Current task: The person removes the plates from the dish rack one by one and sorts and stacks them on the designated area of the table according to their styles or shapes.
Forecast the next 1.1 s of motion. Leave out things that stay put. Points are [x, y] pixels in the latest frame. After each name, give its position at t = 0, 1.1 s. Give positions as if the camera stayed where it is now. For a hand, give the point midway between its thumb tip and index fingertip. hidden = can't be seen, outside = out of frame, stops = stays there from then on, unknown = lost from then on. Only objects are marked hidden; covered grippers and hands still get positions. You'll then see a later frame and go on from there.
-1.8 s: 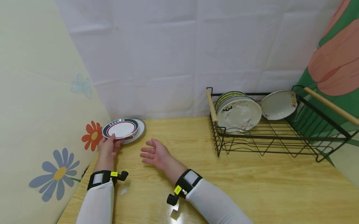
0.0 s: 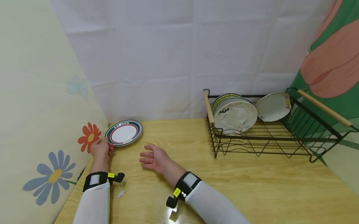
left hand: [111, 137] [152, 114]
right hand: [154, 146] [208, 88]

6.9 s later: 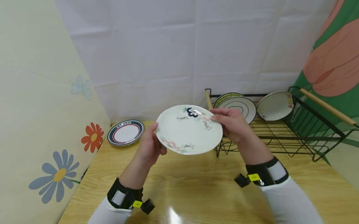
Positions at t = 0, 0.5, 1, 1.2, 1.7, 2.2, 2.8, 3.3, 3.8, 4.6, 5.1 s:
white plate with floral pattern: [189, 129] [184, 133] [184, 134] [183, 134] [183, 133] [175, 123] [148, 112] [130, 118] [121, 127] [123, 130] [123, 132]
left hand: [171, 125] [169, 125] [169, 125] [168, 125] [167, 124] [161, 119] [139, 116] [122, 122] [114, 131] [115, 136] [115, 137]
right hand: [217, 114] [212, 119] [212, 119] [211, 120] [211, 118] [211, 113] [194, 114] [167, 124] [157, 136] [160, 140] [159, 142]

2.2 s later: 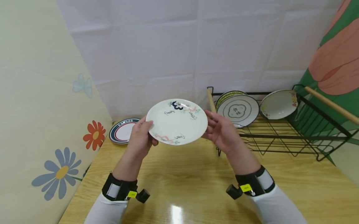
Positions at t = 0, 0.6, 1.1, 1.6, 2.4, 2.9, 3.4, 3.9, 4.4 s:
white plate with floral pattern: [177, 122] [149, 111] [131, 116] [123, 125] [125, 129] stops
left hand: [162, 117] [140, 115] [123, 121] [116, 130] [117, 134] [117, 135] [117, 137] [117, 138] [110, 129]
right hand: [213, 112] [196, 112] [168, 122] [158, 134] [161, 139] [160, 140] [159, 141] [159, 142] [159, 136]

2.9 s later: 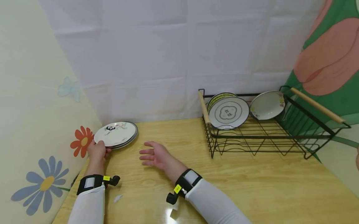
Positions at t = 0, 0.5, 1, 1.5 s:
left hand: [107, 140] [108, 142] [107, 143] [99, 134]

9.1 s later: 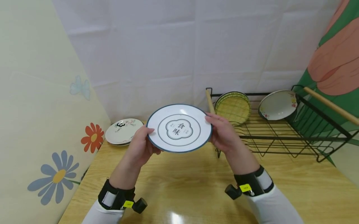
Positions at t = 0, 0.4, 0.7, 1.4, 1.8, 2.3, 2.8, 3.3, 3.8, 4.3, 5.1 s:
blue-rimmed plate with Chinese characters: [179, 128] [179, 128] [174, 121] [142, 111] [130, 116] [122, 125] [122, 128] [122, 130] [123, 130] [124, 130] [126, 129]
left hand: [164, 127] [164, 126] [161, 121] [134, 118] [124, 123] [116, 130] [116, 135] [116, 136] [117, 137] [116, 136] [109, 131]
right hand: [210, 114] [210, 113] [210, 112] [191, 117] [178, 123] [163, 132] [162, 139] [162, 141] [160, 144] [159, 145] [158, 141]

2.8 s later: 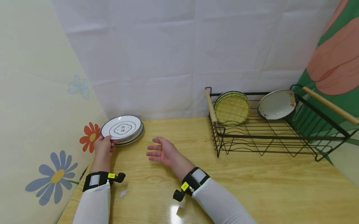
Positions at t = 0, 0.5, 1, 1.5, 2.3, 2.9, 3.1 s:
left hand: [115, 134] [115, 136] [116, 137] [115, 136] [108, 131] [119, 116] unknown
right hand: [162, 138] [161, 141] [159, 144] [159, 145] [158, 141] [168, 115] unknown

